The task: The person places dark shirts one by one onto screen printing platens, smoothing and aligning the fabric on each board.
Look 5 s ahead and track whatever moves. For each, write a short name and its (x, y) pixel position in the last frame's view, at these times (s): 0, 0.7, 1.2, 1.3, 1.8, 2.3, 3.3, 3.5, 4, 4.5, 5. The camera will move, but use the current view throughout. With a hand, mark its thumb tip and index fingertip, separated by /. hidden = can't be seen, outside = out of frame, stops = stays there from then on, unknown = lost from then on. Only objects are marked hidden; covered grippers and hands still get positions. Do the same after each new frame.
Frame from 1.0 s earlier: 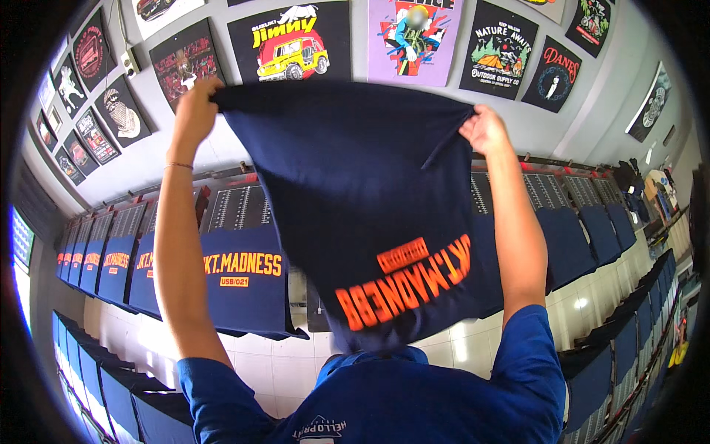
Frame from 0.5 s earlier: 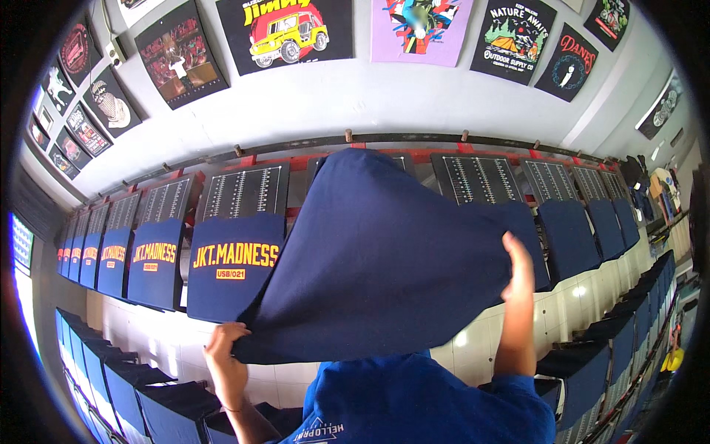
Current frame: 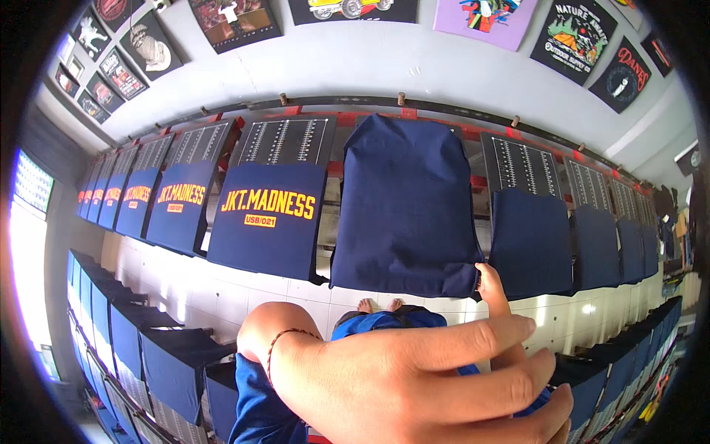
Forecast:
navy T-shirt with orange print: (405, 209) (404, 210) (402, 237) (402, 234) (403, 238) (405, 243) (403, 227) (403, 227) (402, 222) (402, 218) (394, 235)
left hand: (465, 413)/(481, 406) (309, 171)/(320, 157) (312, 293)/(323, 294) (312, 281)/(330, 283) (319, 283)/(327, 282) (344, 235)/(343, 233) (373, 179)/(367, 177) (372, 179)/(366, 177) (381, 191)/(379, 174) (435, 193)/(447, 189) (533, 272)/(554, 234)
right hand: (477, 263)/(472, 262) (461, 266)/(469, 258) (471, 306)/(469, 304) (466, 288)/(467, 289) (467, 297)/(465, 297) (460, 251)/(466, 249) (442, 185)/(446, 185) (440, 183)/(445, 184) (430, 190)/(439, 174) (385, 210)/(396, 188) (435, 192)/(457, 179)

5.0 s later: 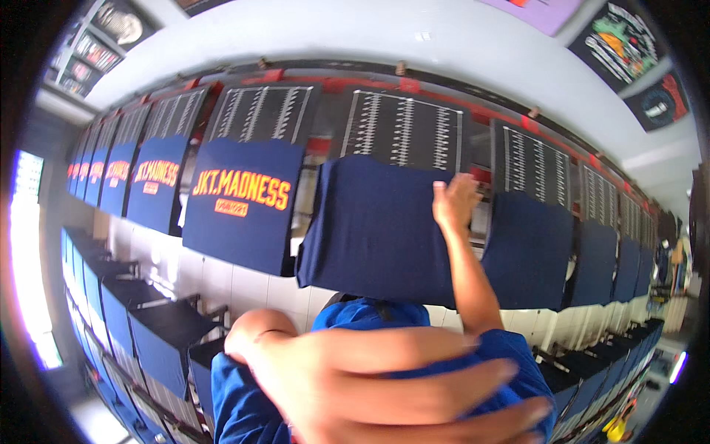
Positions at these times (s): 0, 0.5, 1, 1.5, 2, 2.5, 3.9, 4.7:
navy T-shirt with orange print: (241, 203) (241, 203) (241, 203) (257, 202) (230, 195) (229, 201) (160, 151) (261, 185)
left hand: outside/(527, 437) (318, 171)/(311, 177) (308, 174)/(302, 164) (202, 239)/(211, 238) (96, 253)/(94, 244) (61, 316)/(56, 316) (96, 183)/(94, 178) (202, 227)/(208, 231)
right hand: (437, 185)/(464, 174) (450, 200)/(472, 188) (344, 211)/(361, 188) (213, 259)/(223, 259) (201, 237)/(205, 237) (208, 250)/(213, 248) (328, 123)/(331, 108) (311, 260)/(315, 260)

